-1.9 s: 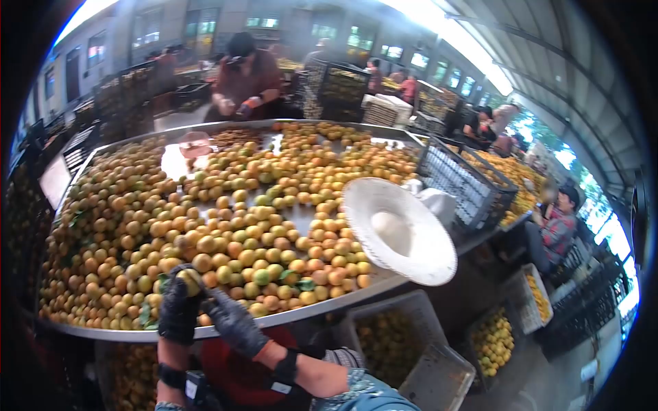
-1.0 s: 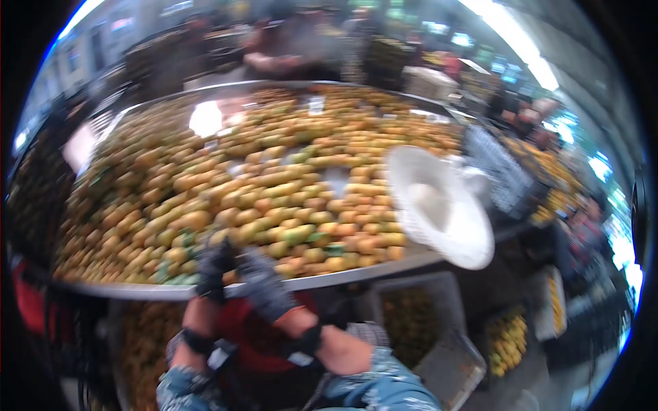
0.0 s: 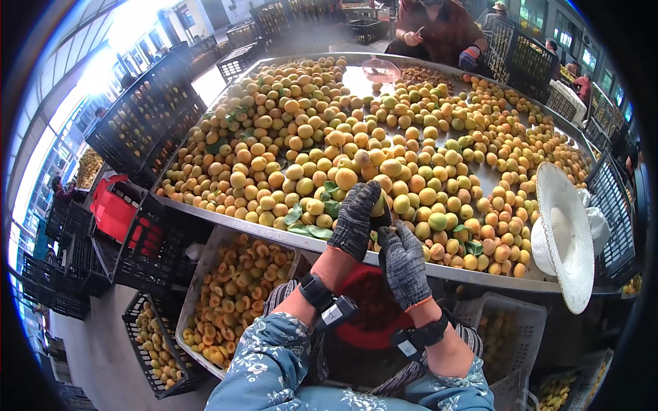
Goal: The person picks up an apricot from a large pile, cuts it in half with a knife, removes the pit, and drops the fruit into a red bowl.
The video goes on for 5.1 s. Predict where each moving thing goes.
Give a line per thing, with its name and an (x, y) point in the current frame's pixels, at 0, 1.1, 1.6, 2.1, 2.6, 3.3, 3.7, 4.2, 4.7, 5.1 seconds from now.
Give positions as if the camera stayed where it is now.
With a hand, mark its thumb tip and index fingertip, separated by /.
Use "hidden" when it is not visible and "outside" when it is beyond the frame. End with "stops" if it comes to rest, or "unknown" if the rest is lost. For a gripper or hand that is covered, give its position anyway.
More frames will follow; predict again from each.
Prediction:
curved knife with red handle: (389, 214) (399, 212) (393, 217) (389, 217) (379, 217) (425, 204) (444, 214) (415, 217) (506, 209) (501, 218)
yellow-orange apricot: (374, 204) (394, 206) (384, 203) (381, 212) (378, 211) (402, 229) (404, 226) (383, 235) (411, 261) (414, 270)
left hand: (367, 186)/(374, 187) (388, 196)/(392, 192) (376, 192)/(380, 185) (382, 194)/(386, 197) (375, 198)/(386, 199) (404, 218)/(412, 223) (388, 201)/(402, 213) (369, 195)/(388, 200) (414, 224)/(426, 235) (421, 231)/(425, 241)
right hand: (381, 235)/(378, 231) (395, 229)/(393, 217) (394, 236)/(388, 228) (381, 236)/(391, 220) (375, 241)/(370, 225) (402, 241)/(406, 214) (415, 227)/(418, 211) (395, 249)/(391, 218) (484, 204)/(473, 203) (461, 214)/(460, 209)

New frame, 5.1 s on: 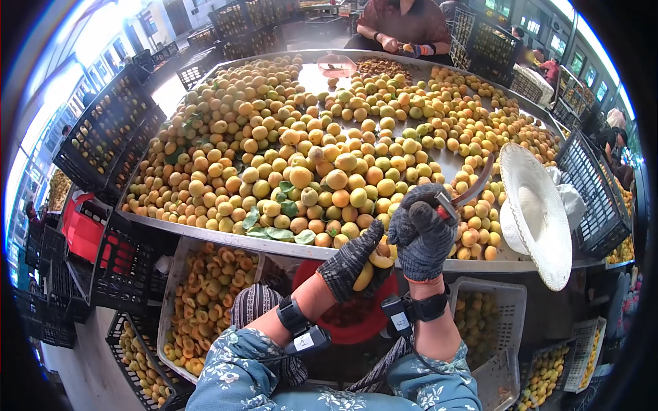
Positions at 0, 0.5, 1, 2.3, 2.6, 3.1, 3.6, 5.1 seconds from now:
curved knife with red handle: (458, 202) (445, 189) (440, 188) (409, 188) (357, 238) (390, 198) (397, 197) (340, 198)
yellow-orange apricot: (374, 263) (366, 262) (365, 261) (312, 223) (214, 257) hidden hidden hidden
large yellow apricot: (300, 177) (300, 177) (300, 177) (300, 177) (300, 177) (300, 177) (298, 174) (317, 185)
left hand: (376, 223)/(383, 233) (369, 221)/(382, 228) (370, 224)/(383, 233) (306, 187)/(320, 197) (208, 233)/(222, 243) (276, 188)/(266, 183) (305, 180)/(290, 166) (314, 190)/(319, 169)
right hand: (413, 203)/(413, 197) (408, 192)/(400, 197) (431, 187)/(416, 194) (384, 210)/(385, 208) (355, 269)/(350, 257) (369, 218)/(371, 211) (374, 216)/(377, 209) (342, 218)/(338, 219)

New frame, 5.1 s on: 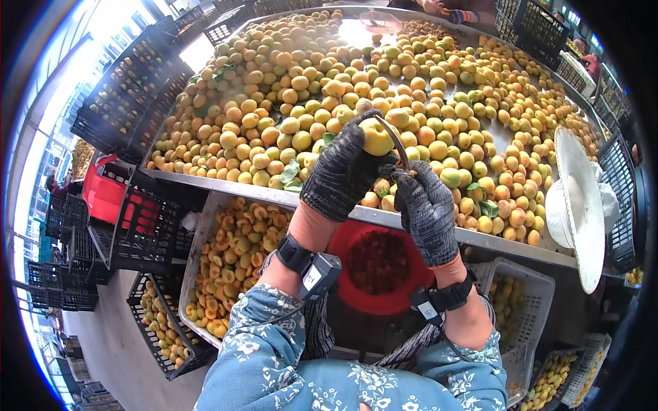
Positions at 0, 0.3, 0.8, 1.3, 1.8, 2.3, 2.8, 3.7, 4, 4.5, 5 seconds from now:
curved knife with red handle: (402, 154) (398, 155) (400, 155) (395, 162) (402, 162) (401, 165) (395, 168) (404, 163) (391, 169) (408, 164) (409, 163)
large yellow apricot: (376, 137) (376, 142) (384, 154) (377, 147) (387, 155) (383, 153) (377, 153) (390, 161) (372, 149) (395, 160) (398, 159)
left hand: (375, 141)/(379, 119) (373, 142)/(381, 129) (386, 145)/(392, 140) (366, 131)/(381, 133) (387, 149)/(392, 140) (391, 142)/(392, 141) (385, 138)/(382, 139) (393, 147)/(397, 146) (362, 128)/(373, 136) (397, 148)/(401, 143) (393, 145)/(401, 149)
right hand: (403, 177)/(398, 178) (397, 181)/(393, 180) (396, 177)/(391, 170) (389, 184)/(390, 171) (392, 197)/(393, 176) (390, 185)/(390, 182) (390, 199)/(384, 186) (398, 182)/(392, 176) (389, 194)/(389, 189) (399, 191)/(399, 176) (401, 183)/(399, 177)

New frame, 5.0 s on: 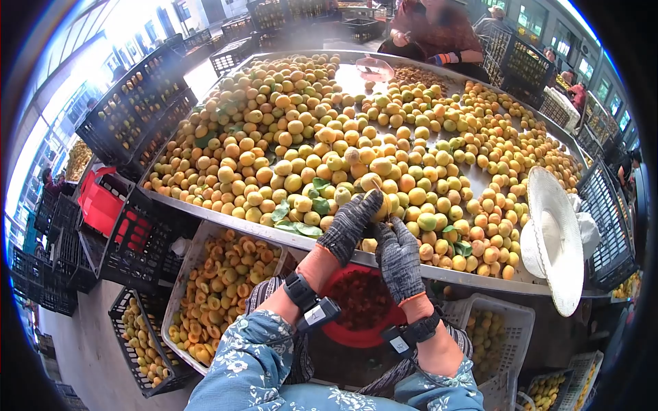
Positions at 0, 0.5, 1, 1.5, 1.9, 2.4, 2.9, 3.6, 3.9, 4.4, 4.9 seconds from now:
curved knife with red handle: (388, 209) (377, 212) (371, 216) (374, 216) (372, 214) (382, 210) (363, 214) (363, 219) (364, 219) (404, 205) (405, 196)
large yellow apricot: (377, 206) (369, 208) (360, 206) (367, 210) (361, 207) (373, 206) (353, 205) (356, 212) (359, 211) (336, 198) (380, 230)
left hand: (374, 193)/(381, 196) (363, 191)/(372, 193) (358, 184)/(363, 185) (364, 190)/(372, 194) (372, 197)/(367, 191) (368, 199)/(377, 195) (354, 194)/(360, 188) (360, 201)/(359, 196) (358, 201)/(362, 197) (328, 181)/(338, 182) (379, 213)/(389, 220)
right hand: (380, 226)/(379, 221) (375, 234)/(381, 223) (367, 235)/(372, 233) (369, 230)/(370, 228) (370, 232)/(377, 225) (374, 226)/(378, 218) (361, 230)/(367, 215) (357, 233)/(364, 221) (360, 238)/(354, 231) (387, 220)/(391, 221) (390, 218)/(389, 204)

